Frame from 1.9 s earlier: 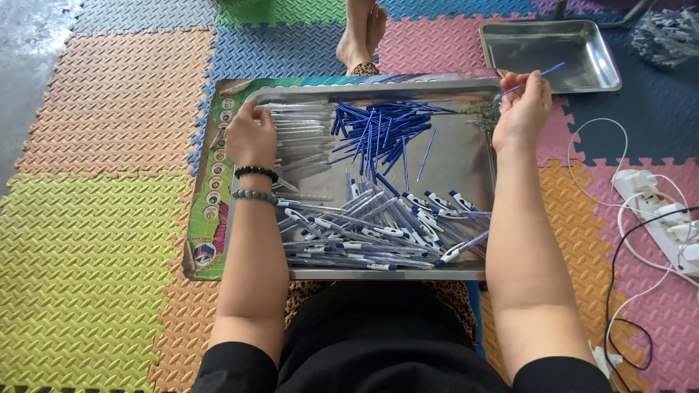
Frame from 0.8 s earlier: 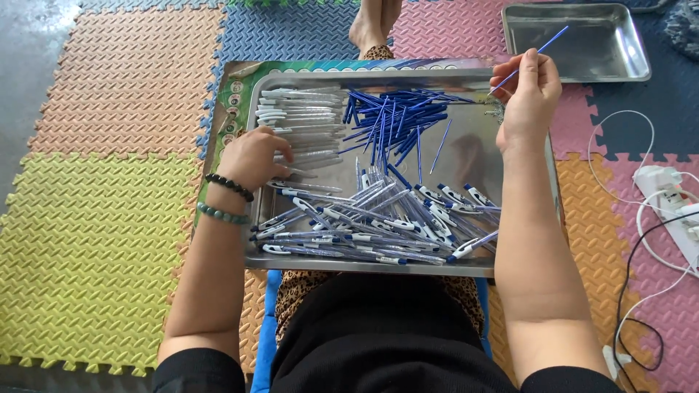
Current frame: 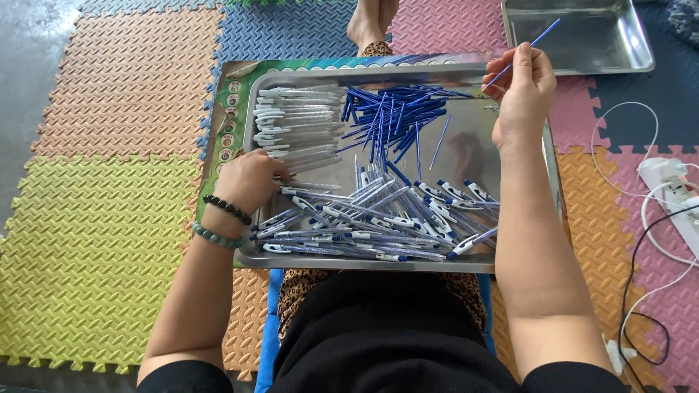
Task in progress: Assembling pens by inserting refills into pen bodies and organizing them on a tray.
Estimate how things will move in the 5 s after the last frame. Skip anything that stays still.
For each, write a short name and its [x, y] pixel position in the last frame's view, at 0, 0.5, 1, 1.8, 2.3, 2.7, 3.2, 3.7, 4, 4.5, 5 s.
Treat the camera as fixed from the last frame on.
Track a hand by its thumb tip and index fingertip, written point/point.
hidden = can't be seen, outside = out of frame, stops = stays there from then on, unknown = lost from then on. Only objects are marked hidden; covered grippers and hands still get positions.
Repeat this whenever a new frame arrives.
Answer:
blue ink refill: [522, 55] [519, 54] [514, 56] [423, 97] [417, 118] [417, 127] [416, 130] [404, 143] [440, 106] stops
clear pen with white clip: [306, 186] [307, 191] [298, 182] [366, 135] [376, 142] [377, 142] [377, 141] [377, 144] [379, 143] [388, 161] [378, 163]
left hand: [273, 189]/[286, 183] [289, 179]/[294, 183] [277, 196]/[280, 181] [363, 106]/[369, 98] [381, 139]/[376, 102] [384, 139]/[374, 102] [385, 137]/[373, 102] [381, 138]/[368, 104] [383, 139]/[376, 108] [392, 164]/[398, 134] [381, 149]/[382, 115]
right hand: [527, 47]/[508, 57] [526, 45]/[506, 56] [522, 46]/[497, 67] [396, 101]/[402, 101] [384, 129]/[392, 123] [380, 130]/[393, 128] [381, 129]/[394, 128] [376, 134]/[387, 138] [406, 113]/[414, 100] [413, 92]/[407, 98] [413, 91]/[415, 83]

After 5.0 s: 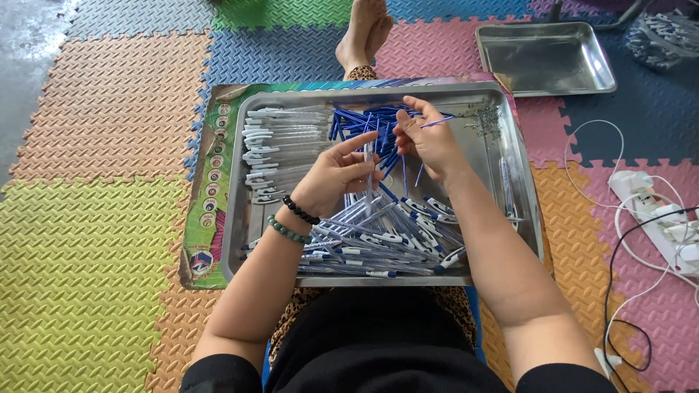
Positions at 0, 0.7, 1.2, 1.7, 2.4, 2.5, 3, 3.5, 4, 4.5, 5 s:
blue ink refill: [426, 126] [412, 141] [415, 143] [414, 141] [513, 77] [511, 78] [446, 100] [444, 104] [428, 103] [456, 92] [414, 128]
clear pen with white clip: [369, 178] [352, 158] [338, 150] [339, 149] [293, 117] [288, 117] [296, 117] [290, 114] [290, 114] [290, 114] hidden
clear pen with white clip: hidden hidden hidden hidden hidden hidden [465, 252] [465, 252] [465, 252] [404, 170] [364, 162]
left hand: [371, 164]/[372, 133] [356, 143]/[371, 136] [343, 138]/[360, 130] [343, 139]/[360, 134] [277, 123]/[270, 113] [269, 127]/[262, 119] [278, 130]/[271, 115] [385, 202]/[385, 199] [451, 226]/[449, 216] [385, 149]/[387, 143] [364, 155]/[357, 124]
right hand: [400, 111]/[402, 103] [386, 125]/[375, 139] [390, 124]/[376, 121] [397, 123]/[382, 126] [500, 78]/[491, 86] [491, 74]/[493, 89] [441, 108]/[447, 101] [429, 112]/[423, 98] [408, 112]/[421, 118] [428, 97]/[429, 97] [377, 135]/[383, 131]

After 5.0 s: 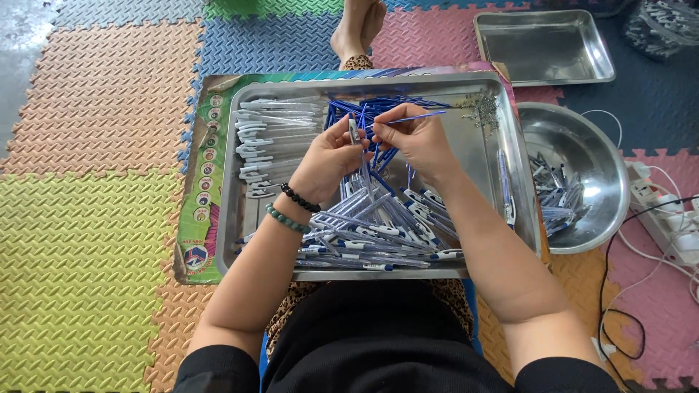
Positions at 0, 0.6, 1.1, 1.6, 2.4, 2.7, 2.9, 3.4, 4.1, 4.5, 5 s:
blue ink refill: [410, 119] [403, 132] [399, 134] [392, 139] [427, 120] [463, 102] [459, 105] [407, 131] [417, 129] stops
clear pen with white clip: [359, 154] [364, 148] [362, 147] [365, 146] [377, 165] [377, 174] [372, 171] [364, 167] [332, 146] stops
left hand: [360, 147]/[353, 115] [370, 151]/[355, 107] [370, 149]/[351, 108] [371, 146]/[350, 110] [381, 167]/[376, 133] [385, 177]/[385, 140] [377, 171]/[376, 128] [365, 146]/[370, 133] [346, 127]/[354, 127] stops
right hand: [373, 126]/[379, 122] [370, 141]/[377, 135] [364, 142]/[372, 138] [363, 142]/[371, 136] [384, 113]/[387, 123] [434, 79]/[424, 86] [421, 93]/[422, 101] [378, 121]/[368, 139] [401, 108]/[381, 119] [394, 112]/[380, 116] [396, 113]/[387, 116]

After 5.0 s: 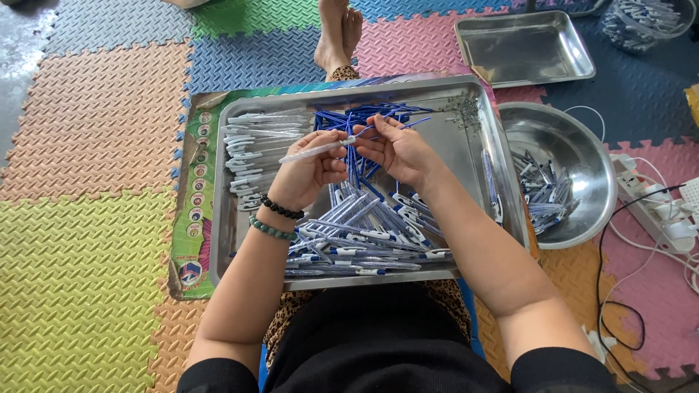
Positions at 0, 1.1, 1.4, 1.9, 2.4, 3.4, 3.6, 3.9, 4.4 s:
blue ink refill: [404, 127] [501, 76] [483, 77] [433, 112] [421, 108] [407, 111] [389, 124] [379, 133] [378, 136]
clear pen with white clip: [317, 151] [263, 125] [271, 124] [263, 132] [263, 132] hidden hidden hidden hidden
clear pen with white clip: hidden [417, 217] [417, 217] [417, 217] [417, 216] [350, 171] [349, 172] [349, 169] [346, 164]
left hand: [331, 132]/[341, 134] [241, 134]/[231, 139] [261, 135]/[246, 124] [371, 199]/[368, 194] [398, 202]/[395, 200] [334, 134]/[342, 125] [333, 136]/[341, 124] [330, 134]/[340, 122] [333, 134]/[338, 118]
right hand: [381, 116]/[373, 121] [502, 68]/[491, 72] [479, 71]/[473, 84] [411, 103]/[405, 121] [401, 115]/[404, 108] [379, 119]/[383, 116] [359, 141]/[364, 135] [353, 152]/[356, 145] [349, 154]/[356, 146]

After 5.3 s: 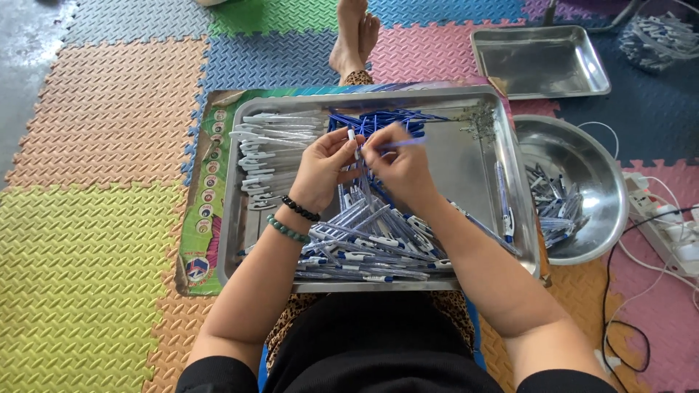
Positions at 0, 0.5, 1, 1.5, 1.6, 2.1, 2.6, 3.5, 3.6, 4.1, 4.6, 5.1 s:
blue ink refill: [396, 144] [406, 142] [443, 126] [413, 135] [408, 140] [411, 139] [485, 85] [512, 88] [516, 85] [468, 115] [401, 151] [434, 104]
clear pen with white clip: [358, 165] [368, 185] [366, 199] [363, 194] [364, 194] [360, 190] [289, 120] [281, 119] stops
left hand: [351, 141]/[350, 128] [368, 156]/[358, 130] [375, 171]/[376, 150] [364, 160]/[365, 136] [366, 161]/[366, 140] [367, 158]/[376, 152] [269, 108]/[260, 110] [246, 117]/[238, 118] [250, 120]/[239, 119] [313, 128]/[312, 113] [385, 198]/[384, 194] [427, 210]/[429, 205]
right hand: [366, 151]/[371, 148] [370, 137]/[375, 150] [425, 103]/[416, 111] [380, 129]/[379, 147] [372, 135]/[369, 150] [383, 130]/[378, 143] [463, 89]/[463, 96] [511, 83]/[504, 81] [508, 84]/[501, 85] [438, 123]/[443, 123] [391, 187]/[398, 175] [413, 123]/[421, 112]

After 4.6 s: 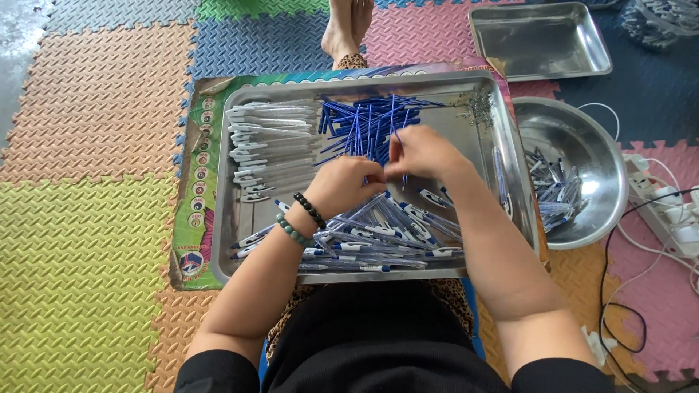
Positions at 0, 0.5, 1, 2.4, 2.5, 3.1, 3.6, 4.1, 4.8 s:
blue ink refill: [396, 140] [429, 90] [447, 88] [384, 141] [383, 142] [379, 153] [410, 126] [431, 113] [411, 116]
clear pen with white clip: [442, 205] [444, 205] [387, 155] [350, 151] [351, 151] [348, 149] [361, 174] [348, 176] [351, 165]
left hand: [381, 188]/[380, 184] [424, 199]/[426, 194] [371, 132]/[379, 128] [338, 118]/[341, 110] [339, 117]/[341, 111] [337, 120]/[338, 111] [366, 141]/[366, 137] [356, 141]/[358, 130] [350, 139]/[359, 129]
right hand: [388, 177]/[395, 164] [408, 111]/[415, 99] [401, 99]/[409, 96] [351, 150]/[358, 144] [350, 149]/[357, 144] [347, 144]/[352, 145] [370, 124]/[373, 130] [394, 110]/[408, 103] [368, 128]/[356, 147]

